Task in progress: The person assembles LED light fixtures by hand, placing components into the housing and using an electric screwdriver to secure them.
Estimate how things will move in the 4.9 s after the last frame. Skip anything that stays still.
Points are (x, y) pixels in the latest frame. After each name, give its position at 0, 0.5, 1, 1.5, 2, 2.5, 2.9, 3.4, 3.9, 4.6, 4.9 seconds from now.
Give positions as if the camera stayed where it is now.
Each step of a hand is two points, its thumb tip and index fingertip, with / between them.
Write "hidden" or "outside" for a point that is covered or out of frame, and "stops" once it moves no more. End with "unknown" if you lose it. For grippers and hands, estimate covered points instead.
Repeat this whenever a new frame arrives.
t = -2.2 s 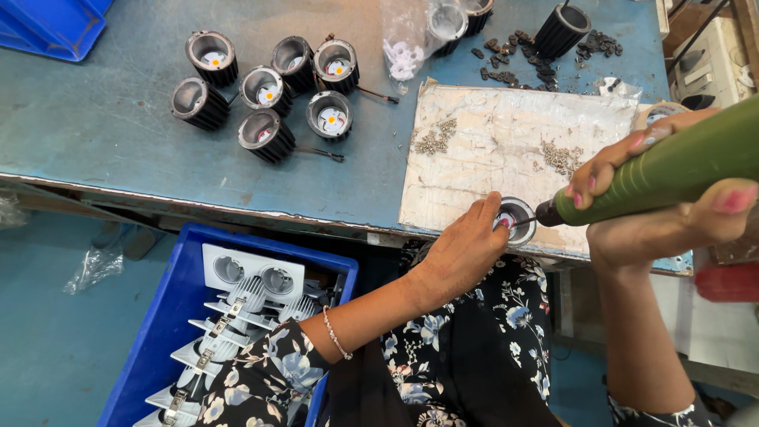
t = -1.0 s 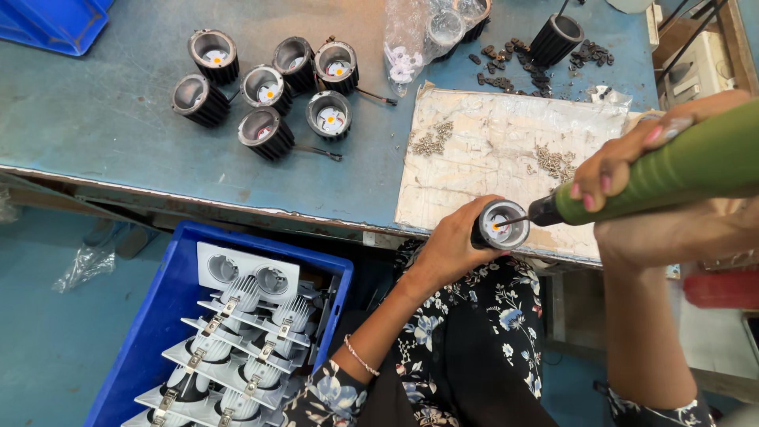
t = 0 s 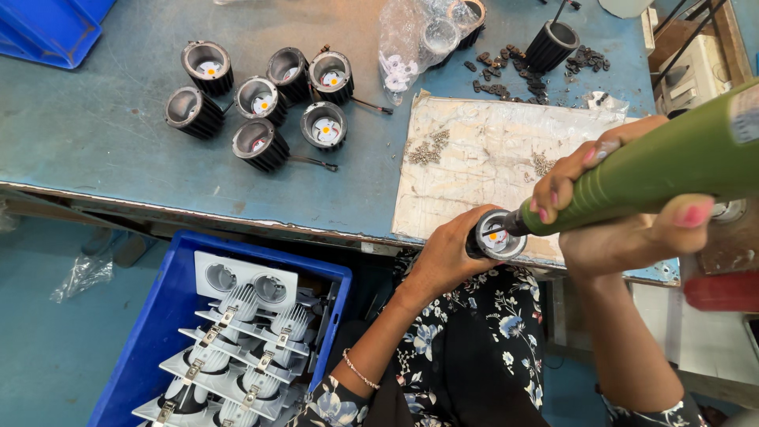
black finned LED housing with wire: (496, 235) (497, 237) (496, 241) (505, 259) (530, 277) (518, 283) (519, 286) (515, 288) (496, 286) (500, 222) (498, 221)
green electric screwdriver: (652, 166) (652, 160) outside outside stops
left hand: (505, 264)/(498, 209) (505, 267)/(499, 213) (506, 272)/(498, 216) (514, 282)/(510, 227) (528, 301)/(528, 241) (519, 304)/(510, 245) (504, 309)/(507, 244) (505, 285)/(502, 251) (488, 280)/(490, 250) (498, 249)/(486, 193) (509, 251)/(491, 194)
right hand: (702, 218)/(604, 165) (635, 205)/(562, 163) outside/(703, 139) (604, 264)/(643, 252) (538, 271)/(539, 249) (528, 278)/(530, 253) (532, 282)/(532, 255) (519, 281)/(524, 258) (509, 297)/(507, 264) (489, 264)/(499, 226) (515, 197)/(511, 176)

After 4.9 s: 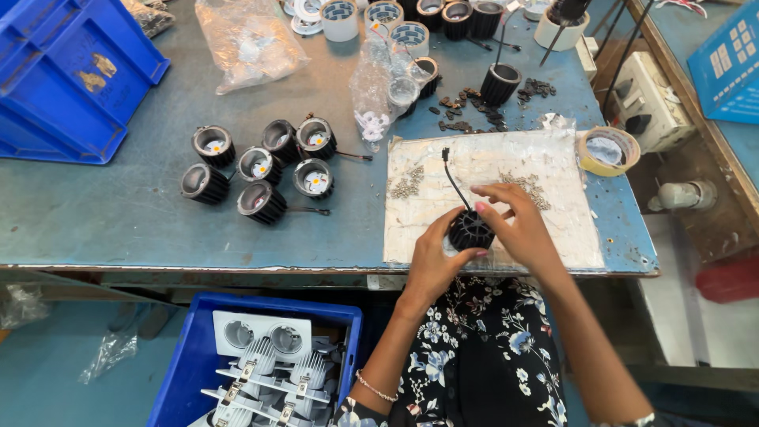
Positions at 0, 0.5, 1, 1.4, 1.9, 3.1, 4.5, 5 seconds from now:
left hand: (486, 256)/(462, 209) (479, 251)/(468, 201) (480, 250)/(470, 207) (477, 249)/(480, 220) (480, 252)/(480, 228) (476, 252)/(478, 237) (478, 226)/(478, 220) (478, 226)/(478, 220)
right hand: (480, 207)/(474, 190) (490, 229)/(489, 221) (484, 249)/(487, 240) (480, 259)/(483, 247) (486, 129)/(485, 122) (490, 233)/(486, 219) (521, 181)/(520, 177) (518, 180)/(522, 175)

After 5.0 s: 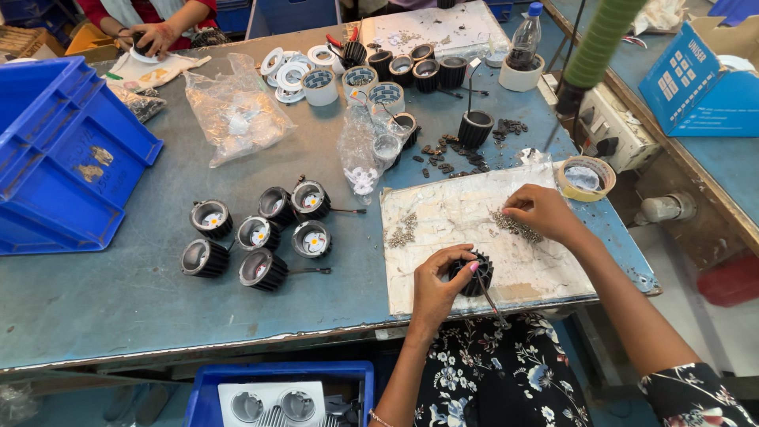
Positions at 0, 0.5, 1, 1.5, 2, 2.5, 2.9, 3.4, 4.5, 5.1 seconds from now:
green electric screwdriver: (599, 42) (599, 42) (599, 42) (599, 42) (599, 42) (599, 42) (599, 42) (599, 42) (646, 46) (645, 70)
right hand: (505, 214)/(508, 208) (506, 212)/(511, 206) (584, 192)/(585, 192) (533, 137)/(534, 134) (509, 141)/(510, 139) (579, 142)/(583, 140) (608, 138)/(613, 141) (589, 145)/(600, 149) (596, 162)/(606, 72) (698, 22)/(647, 66)

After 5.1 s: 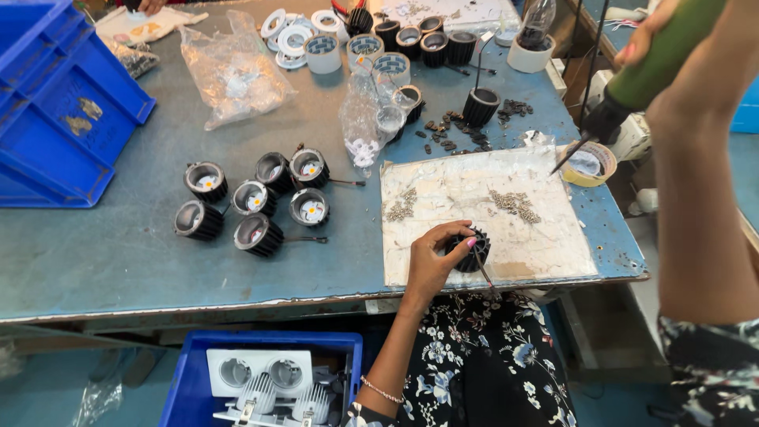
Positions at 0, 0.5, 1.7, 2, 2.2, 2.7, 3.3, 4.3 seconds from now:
green electric screwdriver: (664, 53) (549, 100) (523, 96) (526, 96) (526, 97) (533, 101) (560, 91) (579, 106)
left hand: (472, 242)/(471, 234) (473, 242)/(472, 234) (473, 242)/(472, 231) (471, 242)/(472, 233) (470, 244)/(473, 236) (470, 246)/(473, 235) (480, 268)/(475, 237) (480, 269)/(474, 236)
right hand: outside/(670, 46) (590, 90)/(548, 104) (545, 98)/(518, 115) (550, 93)/(522, 114) (552, 91)/(523, 116) (550, 91)/(521, 115) (547, 92)/(518, 121) (541, 105)/(517, 126)

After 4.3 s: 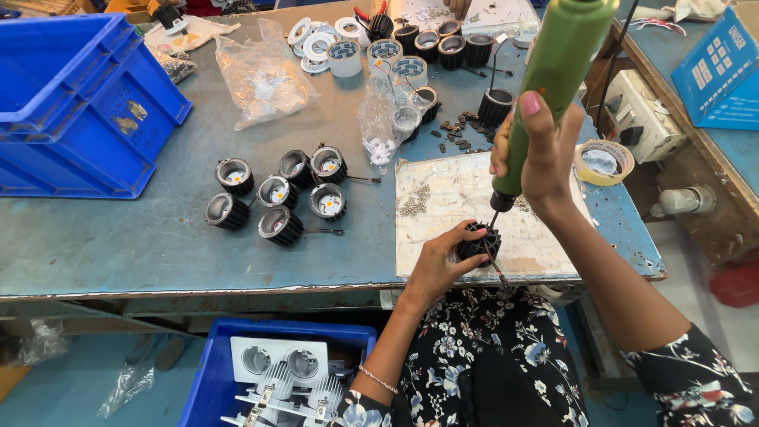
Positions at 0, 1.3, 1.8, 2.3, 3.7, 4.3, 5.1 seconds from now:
green electric screwdriver: (543, 89) (723, 128) (698, 154) (684, 151) (667, 199) (649, 193) (578, 125)
left hand: (486, 261)/(482, 230) (515, 206)/(516, 201) (515, 205)/(512, 204) (514, 194)/(512, 193) (489, 268)/(482, 231) (494, 273)/(482, 239) (469, 260)/(459, 209)
right hand: (530, 96)/(514, 119) outside/(681, 142) outside/(677, 158) (742, 141)/(664, 160) (726, 161)/(693, 177) (729, 179)/(661, 181) (633, 116)/(570, 120)

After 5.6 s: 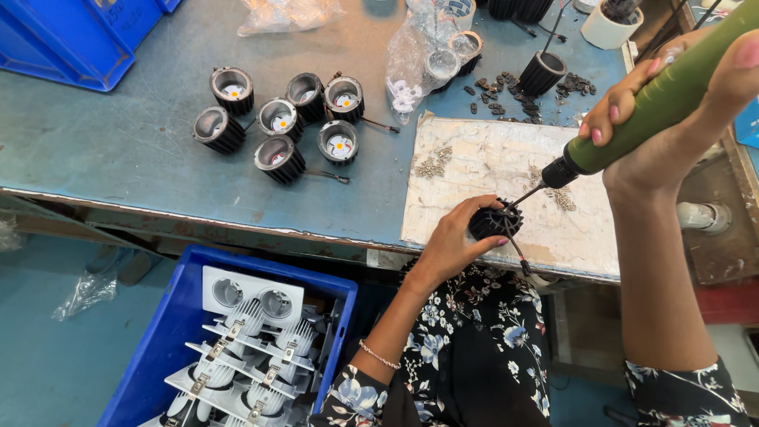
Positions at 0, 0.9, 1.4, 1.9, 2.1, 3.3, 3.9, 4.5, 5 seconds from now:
green electric screwdriver: (658, 101) (647, 69) (650, 57) (661, 51) (656, 57) (642, 68) (632, 76) (627, 92) (629, 127)
left hand: (507, 244)/(497, 206) (510, 252)/(496, 190) (507, 251)/(499, 199) (508, 252)/(499, 199) (510, 248)/(492, 198) (510, 249)/(492, 194) (509, 248)/(496, 200) stops
right hand: (743, 95)/(646, 99) (691, 63)/(618, 89) (665, 61)/(601, 88) (676, 54)/(606, 87) (676, 60)/(609, 85) (682, 55)/(607, 88) (676, 63)/(607, 97) (686, 83)/(612, 96) (673, 83)/(642, 104)

